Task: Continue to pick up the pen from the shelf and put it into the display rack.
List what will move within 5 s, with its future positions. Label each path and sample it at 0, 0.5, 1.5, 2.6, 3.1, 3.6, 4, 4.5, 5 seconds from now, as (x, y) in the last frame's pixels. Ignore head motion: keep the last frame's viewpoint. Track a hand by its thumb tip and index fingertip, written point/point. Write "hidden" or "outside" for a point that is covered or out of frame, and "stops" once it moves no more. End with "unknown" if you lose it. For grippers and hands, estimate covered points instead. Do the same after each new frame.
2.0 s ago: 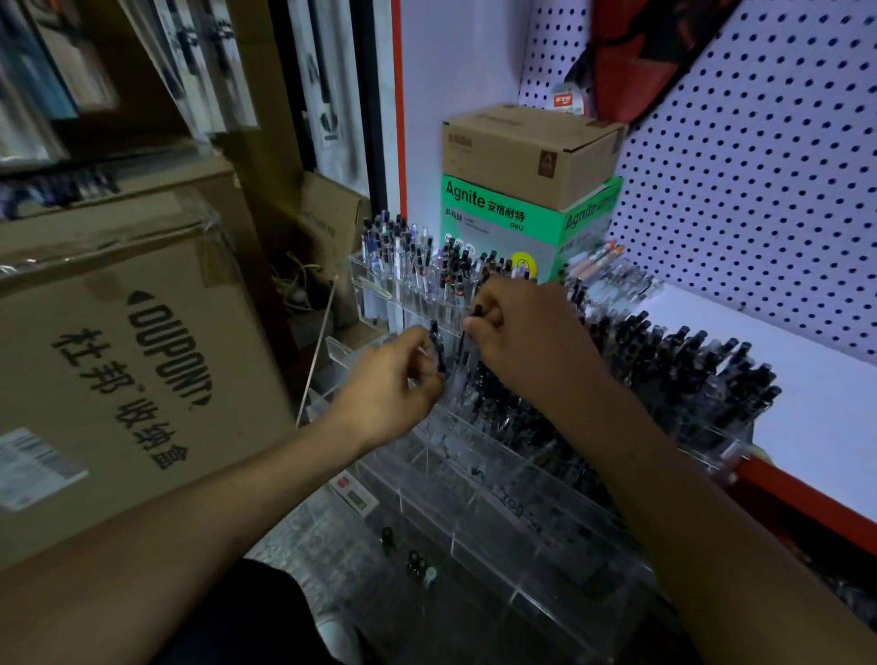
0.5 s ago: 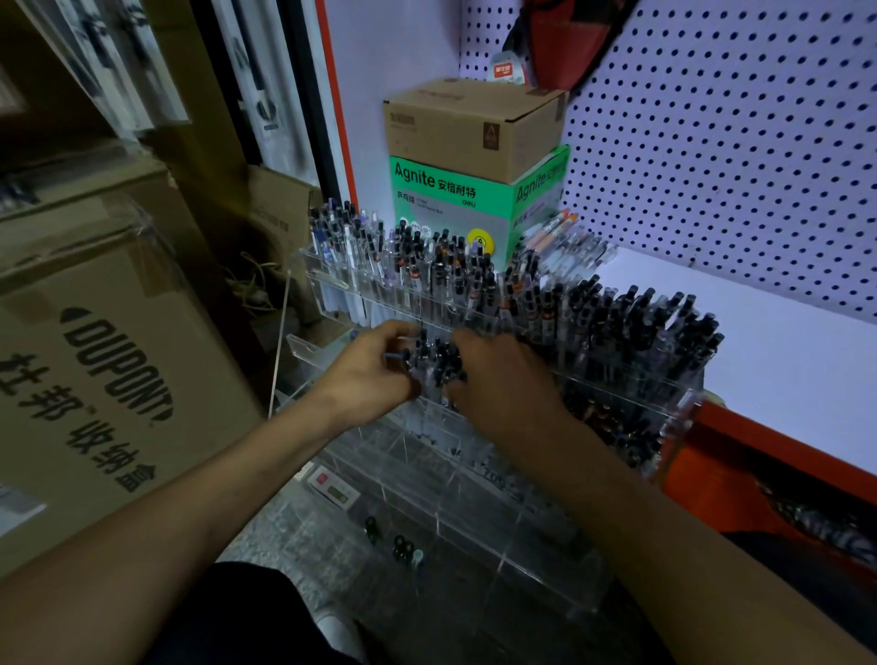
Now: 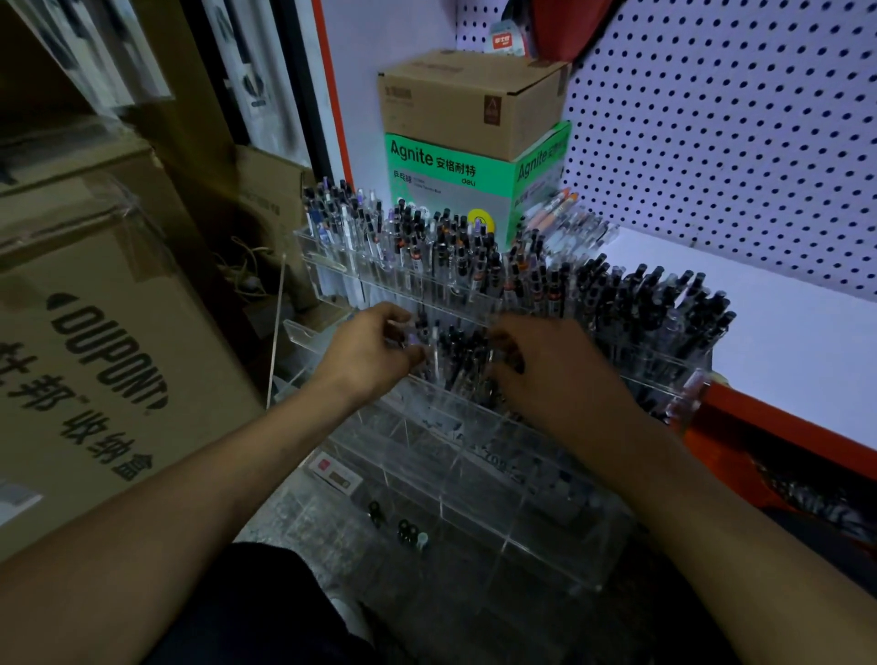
clear pen with grey grip: hidden hidden hidden hidden (583, 198) (598, 208) (598, 158) (554, 162) (401, 289)
clear pen with black top: hidden hidden hidden hidden (618, 271) (638, 280) (663, 244) (649, 153) (464, 252)
left hand: (430, 345)/(415, 313) (440, 362)/(431, 327) (544, 202)/(567, 189) (604, 252)/(586, 257) (585, 214)/(563, 226) (597, 220)/(582, 230) (604, 153)/(603, 158) (559, 173)/(570, 140) (405, 277)/(390, 278)
right hand: (486, 359)/(483, 337) (461, 355)/(467, 338) (611, 200)/(605, 190) (653, 257)/(633, 240) (651, 252)/(643, 250) (651, 262)/(668, 267) (657, 244)/(673, 255) (637, 155)/(664, 165) (454, 224)/(486, 252)

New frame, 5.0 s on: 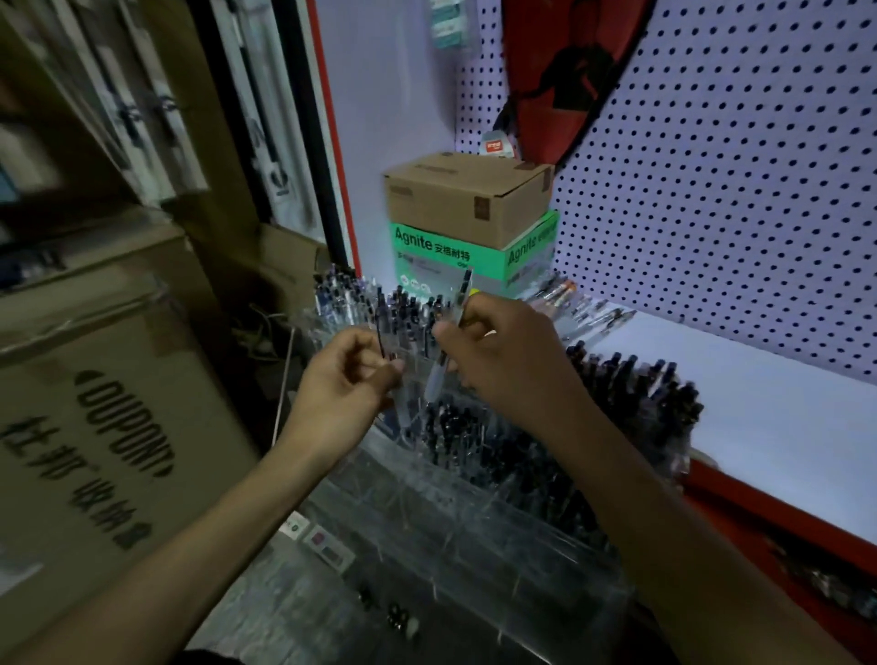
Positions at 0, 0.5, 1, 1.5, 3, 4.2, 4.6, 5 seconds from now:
clear pen with grey grip: (391, 373) (396, 416) hidden hidden hidden hidden hidden hidden
clear pen with black top: (447, 343) (411, 406) (407, 421) hidden hidden hidden hidden hidden
clear pen with blue-grey top: hidden hidden hidden hidden hidden (660, 299) (608, 306) (446, 379)
clear pen with black top: hidden hidden hidden hidden hidden (680, 302) (652, 292) (501, 348)
left hand: (396, 361)/(380, 363) (393, 431)/(389, 429) (400, 437)/(394, 439) (370, 434)/(383, 432) (597, 317)/(589, 318) (679, 306)/(666, 313) (625, 264)/(636, 271) (453, 338)/(462, 356)
right hand: (436, 318)/(467, 342) (408, 391)/(416, 388) (409, 399)/(414, 401) (433, 422)/(417, 422) (675, 325)/(666, 323) (715, 263)/(700, 288) (660, 225)/(653, 244) (498, 279)/(505, 281)

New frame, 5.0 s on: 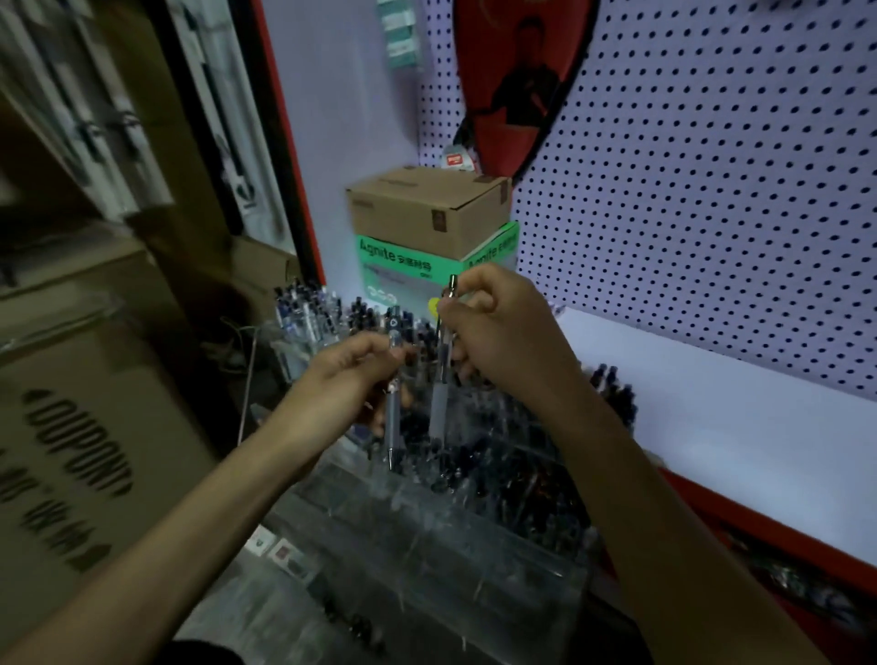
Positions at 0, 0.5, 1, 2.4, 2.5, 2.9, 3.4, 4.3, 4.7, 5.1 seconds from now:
clear pen with blue-grey top: (393, 391) (320, 398) (357, 435) hidden hidden hidden hidden hidden hidden hidden
clear pen with black top: (444, 359) (357, 381) (368, 416) hidden hidden hidden hidden hidden hidden hidden
left hand: (400, 350)/(409, 368) (327, 387)/(316, 402) (354, 438)/(347, 449) (371, 449)/(380, 402) (369, 440)/(373, 402) (381, 459)/(374, 413) (357, 447)/(358, 413) (512, 296)/(518, 300) (535, 311)/(535, 316) (552, 351)/(536, 319)
right hand: (439, 293)/(446, 294) (355, 347)/(361, 336) (362, 379)/(376, 391) (413, 449)/(419, 444) (415, 434)/(423, 428) (407, 442)/(414, 418) (434, 444)/(422, 425) (589, 293)/(588, 289) (610, 325)/(603, 325) (626, 338)/(621, 332)

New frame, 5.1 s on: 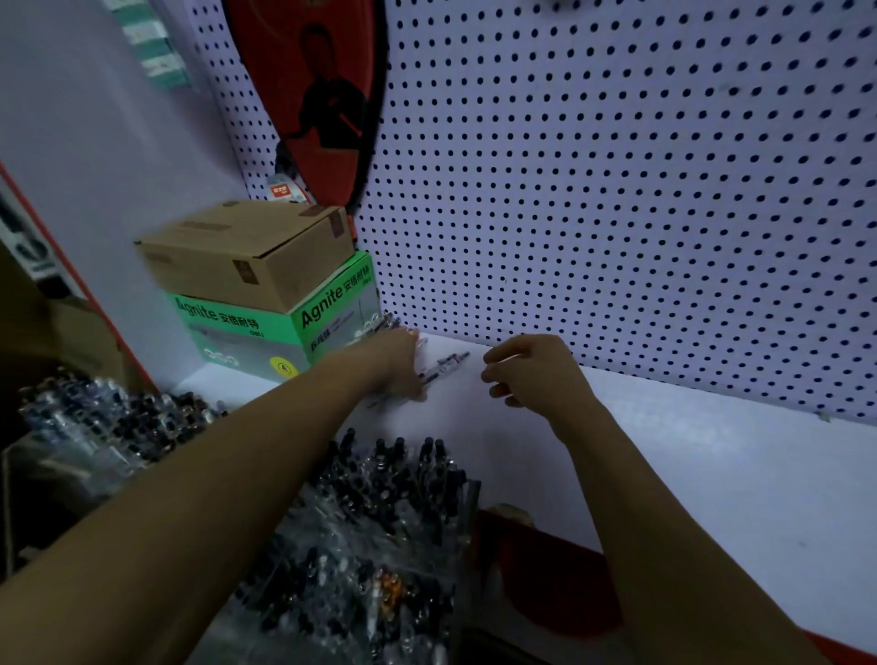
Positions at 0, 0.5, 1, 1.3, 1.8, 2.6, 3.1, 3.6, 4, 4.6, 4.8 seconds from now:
clear pen with grey grip: hidden (450, 345) (385, 316) (213, 413) (55, 534) hidden hidden hidden hidden hidden hidden
clear pen with dark clip: (438, 370) (463, 351) (462, 346) (284, 406) (79, 511) hidden hidden hidden hidden hidden hidden
peach pen with orange top: hidden hidden hidden hidden hidden hidden hidden hidden hidden (408, 385) (425, 409)
left hand: (426, 392)/(409, 356) (441, 364)/(413, 367) (397, 306)/(405, 295) (216, 380)/(249, 390) (55, 523)/(30, 536) (62, 564)/(99, 540) (184, 399)/(197, 398) (376, 359)/(381, 366) (413, 388)/(401, 388) (360, 349)/(370, 353) (359, 343)/(362, 352)
right hand: (492, 372)/(487, 365) (503, 354)/(501, 371) (465, 277)/(448, 297) (254, 298)/(266, 314) (63, 445)/(88, 439) (148, 488)/(127, 498) (303, 352)/(295, 354) (456, 358)/(454, 358) (477, 389)/(474, 387) (441, 372)/(427, 352) (434, 363)/(449, 369)

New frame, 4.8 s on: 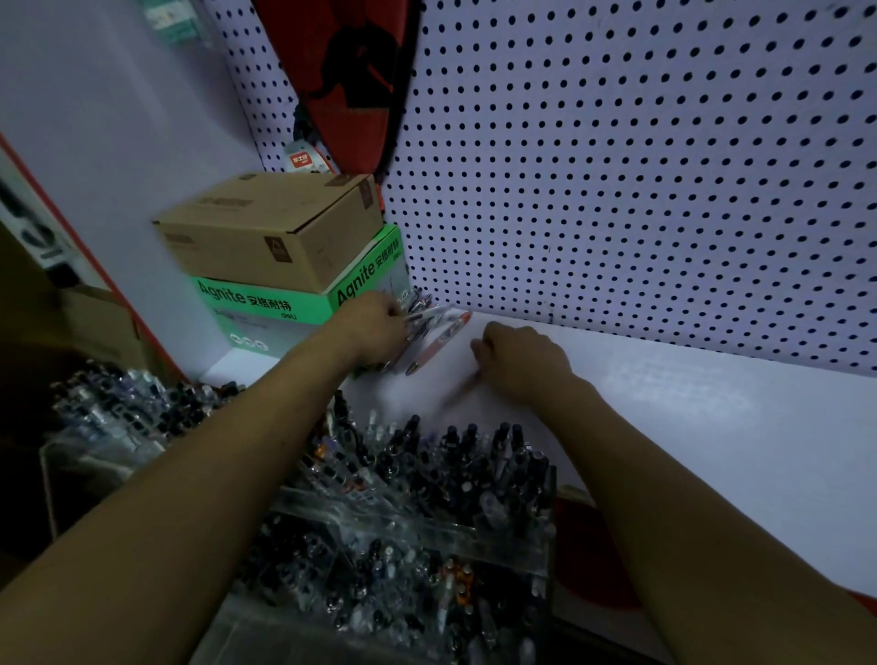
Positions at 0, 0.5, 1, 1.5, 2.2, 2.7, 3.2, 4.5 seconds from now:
clear pen with purple top: (411, 321) (417, 303) (280, 321) (105, 511) (166, 564) hidden hidden hidden
peach pen with orange top: (463, 388) (495, 343) (352, 332) (137, 468) (176, 595) stops
pink pen with coral top: (438, 343) (438, 343) (438, 343) (438, 343) (438, 343) (438, 343) (438, 343) (504, 360)
left hand: (397, 321)/(398, 332) (422, 306)/(414, 336) (280, 330)/(303, 339) (104, 520)/(97, 518) (158, 563)/(172, 538) (145, 447)/(154, 418) (398, 335)/(398, 348) (418, 322)/(411, 325)
right hand: (475, 340)/(490, 346) (510, 313)/(517, 317) (327, 276)/(347, 282) (102, 428)/(99, 404) (189, 476)/(190, 475) (257, 357)/(237, 361) (490, 325)/(484, 325) (495, 339)/(509, 342)

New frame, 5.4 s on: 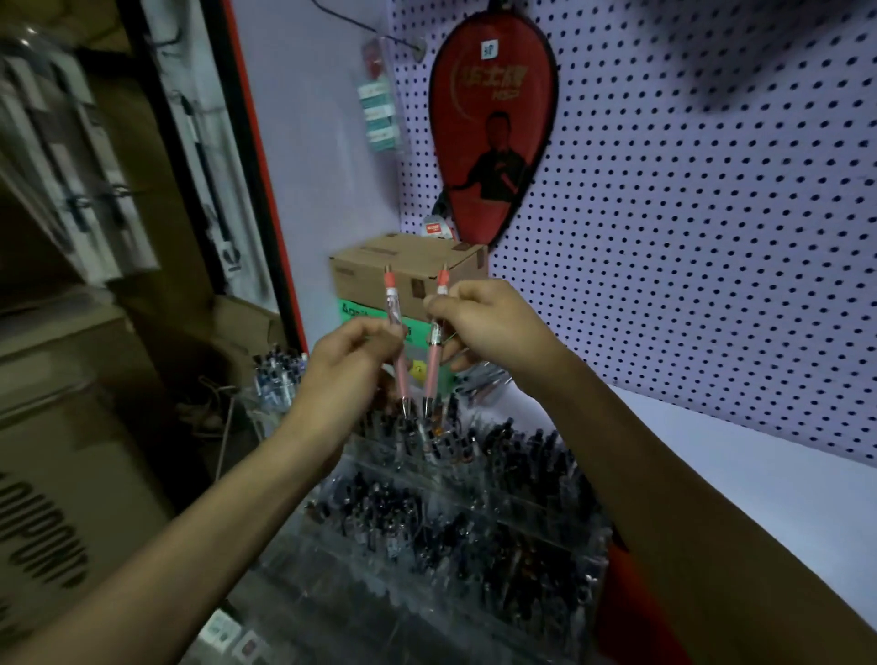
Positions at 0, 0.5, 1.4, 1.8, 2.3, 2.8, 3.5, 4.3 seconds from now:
pink pen with coral top: (397, 340) (286, 449) (291, 492) (291, 497) (321, 491) (324, 501) (308, 502) hidden
pink pen with coral top: (437, 340) (360, 408) (320, 487) (323, 483) (349, 488) (349, 488) (349, 488) hidden
left hand: (398, 329)/(406, 344) (285, 442)/(282, 441) (290, 495)/(294, 476) (303, 505)/(300, 471) (336, 507)/(304, 471) (330, 514)/(336, 486) (283, 521)/(316, 459) (448, 348)/(452, 345)
right hand: (427, 297)/(434, 318) (339, 371)/(352, 359) (322, 464)/(324, 466) (329, 473)/(327, 480) (388, 477)/(378, 478) (389, 481)/(372, 479) (376, 478)/(363, 479) (496, 340)/(490, 337)

